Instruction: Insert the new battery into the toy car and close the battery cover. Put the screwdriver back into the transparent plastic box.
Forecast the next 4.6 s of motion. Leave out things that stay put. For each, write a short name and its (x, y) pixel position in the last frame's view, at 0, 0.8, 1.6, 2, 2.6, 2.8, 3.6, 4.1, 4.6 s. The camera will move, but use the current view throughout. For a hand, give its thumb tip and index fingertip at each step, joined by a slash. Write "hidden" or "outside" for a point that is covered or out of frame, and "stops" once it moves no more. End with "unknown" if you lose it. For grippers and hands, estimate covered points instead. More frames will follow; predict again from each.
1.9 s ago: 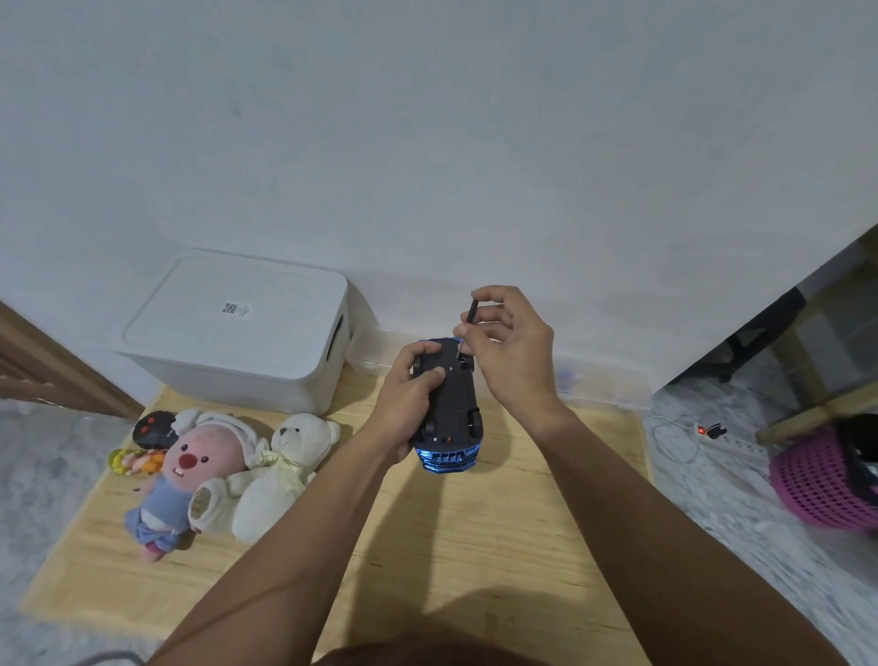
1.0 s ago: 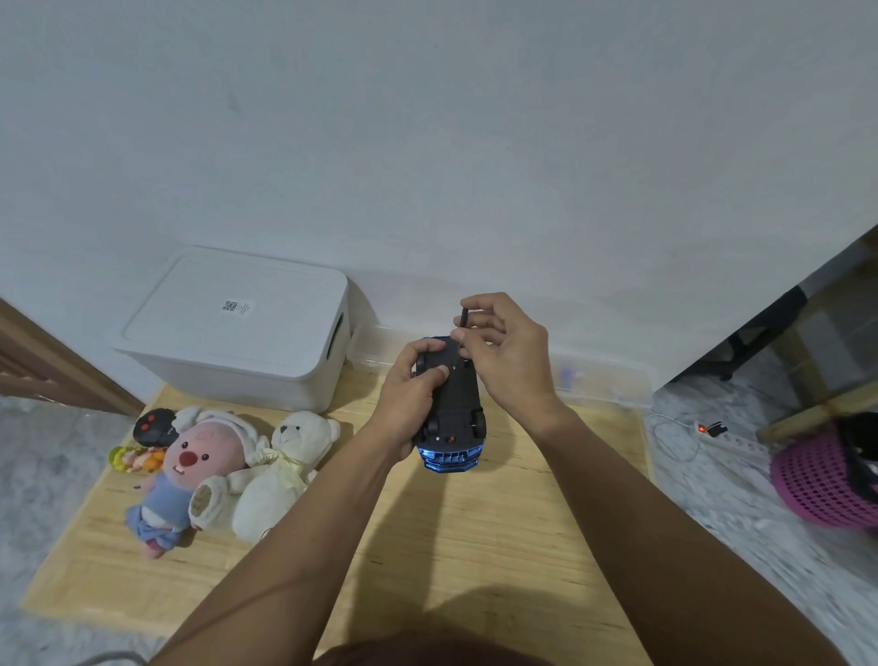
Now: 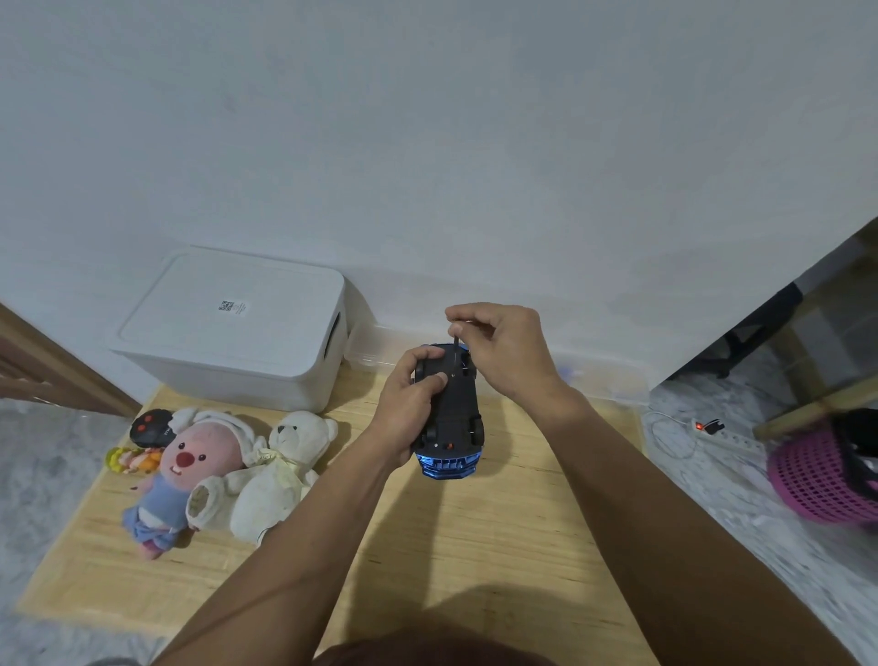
blue toy car: (447, 412) (436, 414) (432, 409) (439, 434) (447, 474) stops
small black screwdriver: (457, 338) (475, 345) hidden hidden hidden hidden (484, 392) (448, 395) (444, 382)
left hand: (443, 379)/(444, 355) (416, 387)/(433, 360) (409, 396)/(434, 384) (420, 408)/(430, 400) (442, 465)/(433, 436) (443, 467)/(445, 435) (414, 403)/(412, 395) (403, 372)/(408, 364) (397, 341)/(398, 347)
right hand: (458, 324)/(449, 314) (488, 322)/(479, 321) (446, 407)/(449, 391) (463, 424)/(453, 431) (467, 469)/(463, 475) (468, 474)/(463, 480) (473, 400)/(480, 389) (446, 388)/(436, 378) (441, 384)/(432, 374)

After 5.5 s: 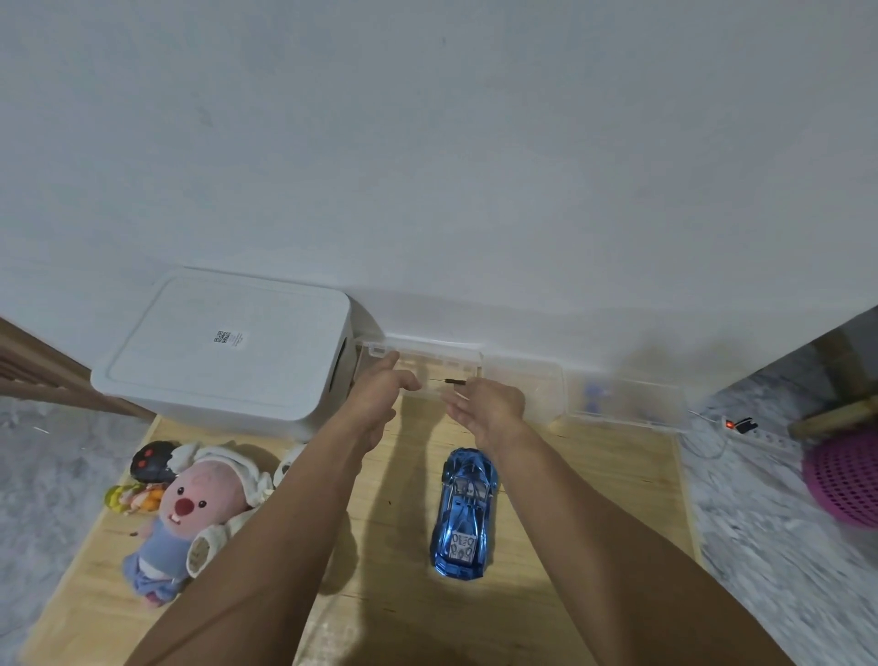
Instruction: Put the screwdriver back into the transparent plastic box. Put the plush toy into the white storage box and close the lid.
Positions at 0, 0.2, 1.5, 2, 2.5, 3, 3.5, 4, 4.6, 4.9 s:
left hand: (418, 387)/(399, 353) (415, 390)/(398, 359) (414, 435)/(425, 373) (417, 441)/(427, 374) (404, 391)/(416, 358) (273, 354)/(285, 333) (182, 363)/(143, 332) (182, 353)/(122, 361) (179, 352)/(125, 355) (174, 352)/(120, 354)
right hand: (463, 391)/(464, 388) (464, 401)/(464, 392) (502, 447)/(517, 380) (495, 444)/(519, 378) (483, 404)/(483, 371) (366, 392)/(364, 378) (287, 386)/(313, 388) (265, 395)/(311, 380) (263, 393)/(299, 389) (263, 392)/(299, 384)

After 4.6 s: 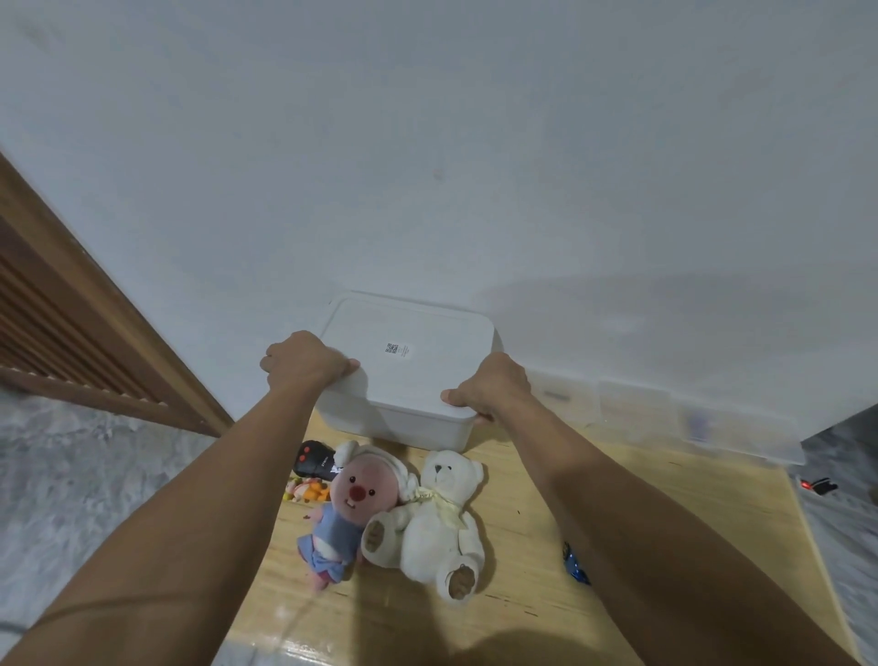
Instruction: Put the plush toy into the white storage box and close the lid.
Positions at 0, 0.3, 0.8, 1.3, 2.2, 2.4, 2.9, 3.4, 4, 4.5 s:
white storage box lid: (399, 352) (399, 350) (399, 351) (398, 347) (583, 412) (667, 468) (799, 616) (775, 644) (772, 630) (772, 630)
left hand: (356, 360)/(310, 361) (356, 359)/(312, 359) (342, 334)/(319, 340) (340, 330)/(315, 338) (542, 400)/(491, 379) (623, 462)/(564, 426) (734, 611)/(688, 586) (735, 657)/(669, 608) (643, 568)/(615, 575) (407, 494)/(395, 459)
right hand: (440, 396)/(472, 393) (442, 394)/(473, 389) (469, 357)/(481, 355) (464, 350)/(485, 354) (654, 434)/(682, 434) (749, 492)/(780, 498) outside outside (733, 564)/(719, 531) (525, 503)/(520, 475)

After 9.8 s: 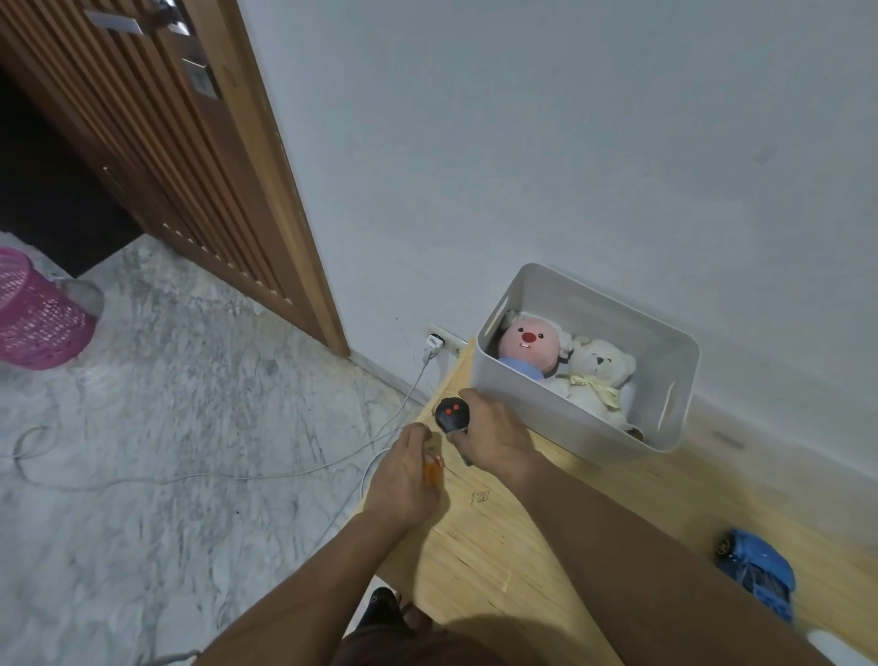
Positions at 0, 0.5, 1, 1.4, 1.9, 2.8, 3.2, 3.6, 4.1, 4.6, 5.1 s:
black remote control with red buttons: (454, 419) (452, 424) (495, 349) (606, 348) (607, 386) (591, 397) stops
small yellow and orange figurine: (431, 466) (425, 470) (439, 398) (525, 348) hidden hidden (577, 354) (570, 357) stops
left hand: (435, 472)/(431, 441) (441, 491)/(427, 439) (451, 426)/(439, 358) (537, 379)/(532, 308) (564, 368)/(542, 332) (561, 356)/(556, 319) (576, 377)/(593, 328) (568, 354)/(579, 342) (569, 360)/(589, 332) (562, 354)/(576, 330) (561, 340)/(556, 322)
right hand: (448, 433)/(462, 401) (453, 452)/(454, 404) (491, 379)/(496, 317) (601, 376)/(614, 320) (618, 402)/(612, 358) (624, 409)/(604, 380) (623, 410)/(606, 375) (621, 410)/(607, 369) (620, 408)/(608, 367) (620, 407)/(612, 369) (632, 404)/(614, 365)

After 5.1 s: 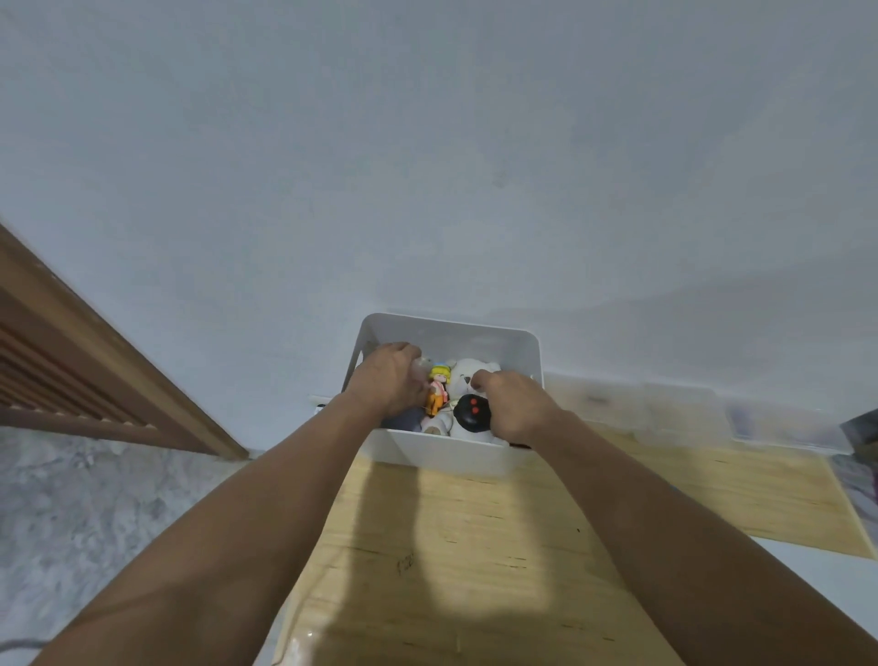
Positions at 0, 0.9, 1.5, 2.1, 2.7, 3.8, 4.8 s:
white storage box lid: (826, 584) (826, 584) (826, 584) (845, 626) (794, 488) (448, 370) (444, 375)
left hand: (421, 377)/(415, 361) (632, 429)/(617, 388) (787, 622)/(742, 570) (825, 627)/(738, 545) (787, 491)/(699, 455) (404, 364)/(366, 366) (414, 359)/(399, 329)
right hand: (502, 412)/(477, 381) (712, 461)/(694, 437) outside outside outside (548, 378)/(554, 359) (483, 380)/(500, 367)

